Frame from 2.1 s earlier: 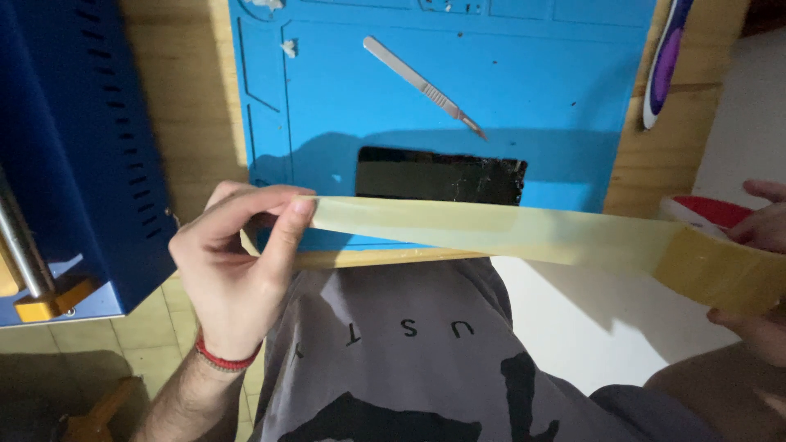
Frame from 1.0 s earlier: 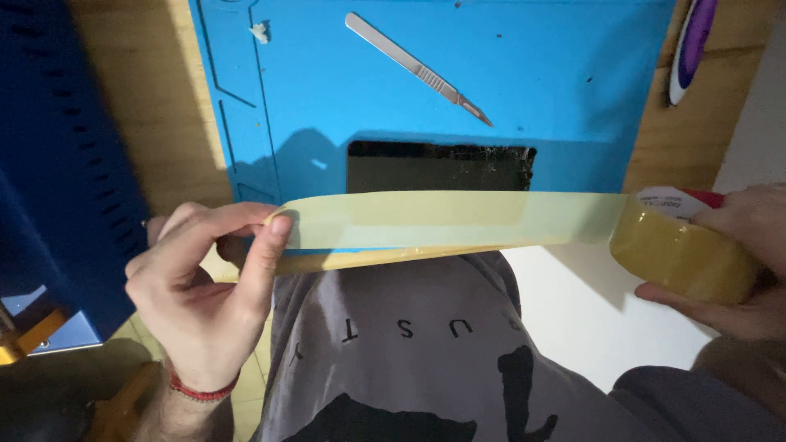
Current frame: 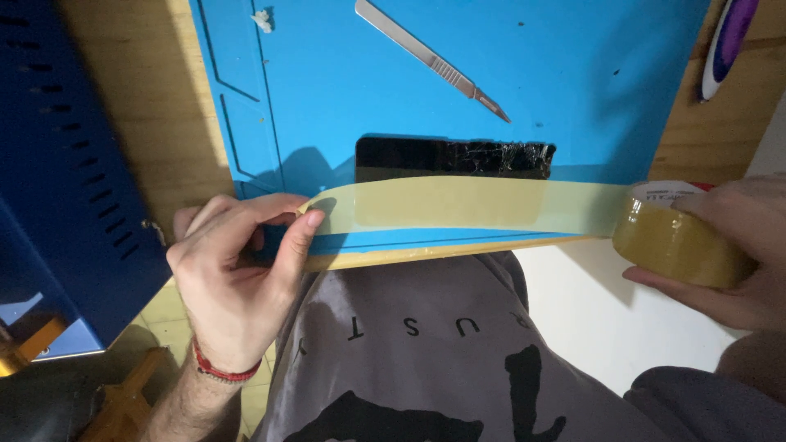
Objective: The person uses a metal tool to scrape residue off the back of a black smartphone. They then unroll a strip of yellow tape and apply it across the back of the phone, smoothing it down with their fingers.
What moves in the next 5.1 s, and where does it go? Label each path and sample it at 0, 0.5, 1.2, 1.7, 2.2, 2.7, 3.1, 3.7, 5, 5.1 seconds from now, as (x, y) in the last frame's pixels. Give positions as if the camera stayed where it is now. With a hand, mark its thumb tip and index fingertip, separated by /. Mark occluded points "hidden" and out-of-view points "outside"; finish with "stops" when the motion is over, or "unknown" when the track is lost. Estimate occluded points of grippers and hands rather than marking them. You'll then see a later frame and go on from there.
roll of yellow tape: (682, 236) (677, 235) (665, 234) (651, 225) (662, 222) stops
left hand: (318, 210)/(306, 213) (319, 213)/(307, 214) (320, 214)/(306, 213) (316, 204)/(294, 207) (420, 311)/(384, 246) (440, 262)/(437, 190) (443, 302)/(358, 182) (436, 302)/(384, 191) (422, 296)/(379, 212) (433, 307)/(401, 207)
right hand: (635, 279)/(667, 206) (630, 277)/(660, 206) (619, 275)/(650, 206) (606, 273)/(652, 211) (646, 346)/(678, 201) (407, 337)/(429, 189) (455, 322)/(516, 190) (449, 328)/(518, 196) (443, 314)/(477, 213) (429, 310)/(460, 197)

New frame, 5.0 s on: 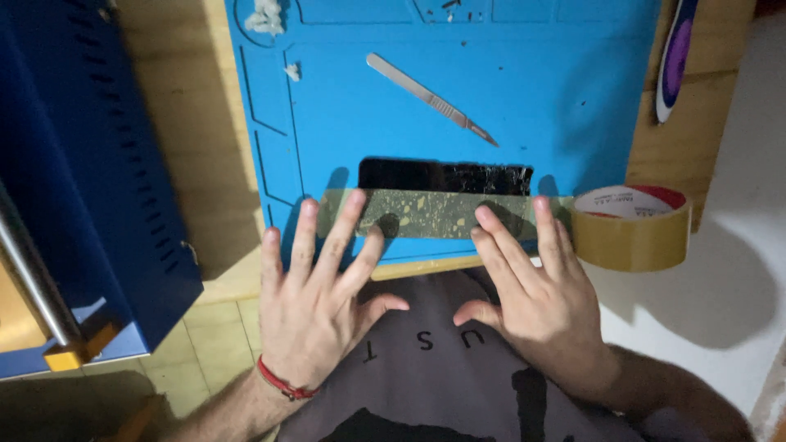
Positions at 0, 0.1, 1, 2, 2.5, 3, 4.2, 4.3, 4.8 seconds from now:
roll of yellow tape: (631, 227) (631, 227) (631, 227) (631, 227) (631, 227) (631, 227) (631, 227) (631, 227) (575, 252)
metal scalpel: (432, 101) (432, 101) (419, 87) (393, 126) (542, 89) (595, 181) (565, 84) stops
left hand: (425, 303)/(383, 228) (436, 310)/(403, 222) (542, 316)/(580, 238) (552, 326)/(611, 239) (549, 323)/(610, 240) (550, 319)/(608, 239) (586, 317)/(637, 238) (590, 320)/(641, 239) (583, 317)/(562, 179)
right hand: (445, 321)/(471, 227) (432, 318)/(455, 213) (430, 118)/(463, 112) (424, 129)/(453, 124) (531, 112)/(516, 121) (575, 208)/(578, 230) (642, 159)/(626, 164) (683, 269)/(648, 212) (627, 294)/(610, 291)

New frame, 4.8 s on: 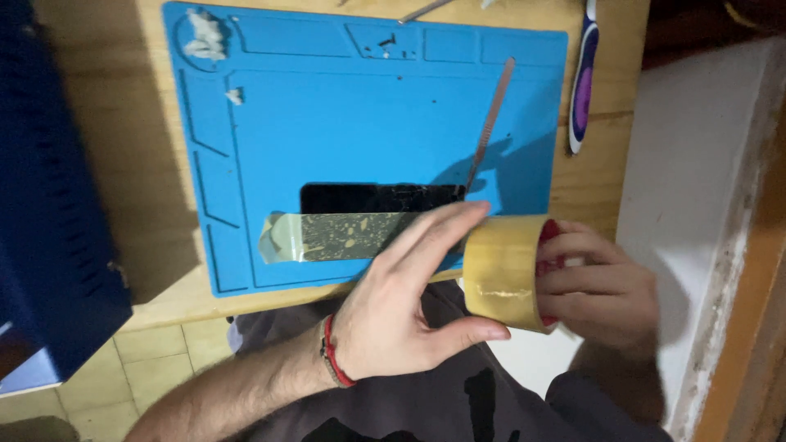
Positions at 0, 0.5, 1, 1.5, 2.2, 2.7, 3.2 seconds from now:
roll of yellow tape: (510, 273) (491, 239) (480, 242) (451, 251) (467, 278) (471, 304) (461, 303)
left hand: (502, 329)/(483, 207) (438, 289)/(431, 253) (412, 272)/(400, 265) (380, 268)/(392, 268) (424, 295)/(412, 276) (402, 295)/(402, 296) (375, 271)/(371, 273)
right hand: (550, 309)/(539, 308) (468, 265)/(479, 277) (459, 263)/(466, 285) (428, 289)/(465, 300) (444, 329)/(479, 328) (464, 364)/(510, 347) (462, 352)/(503, 340)

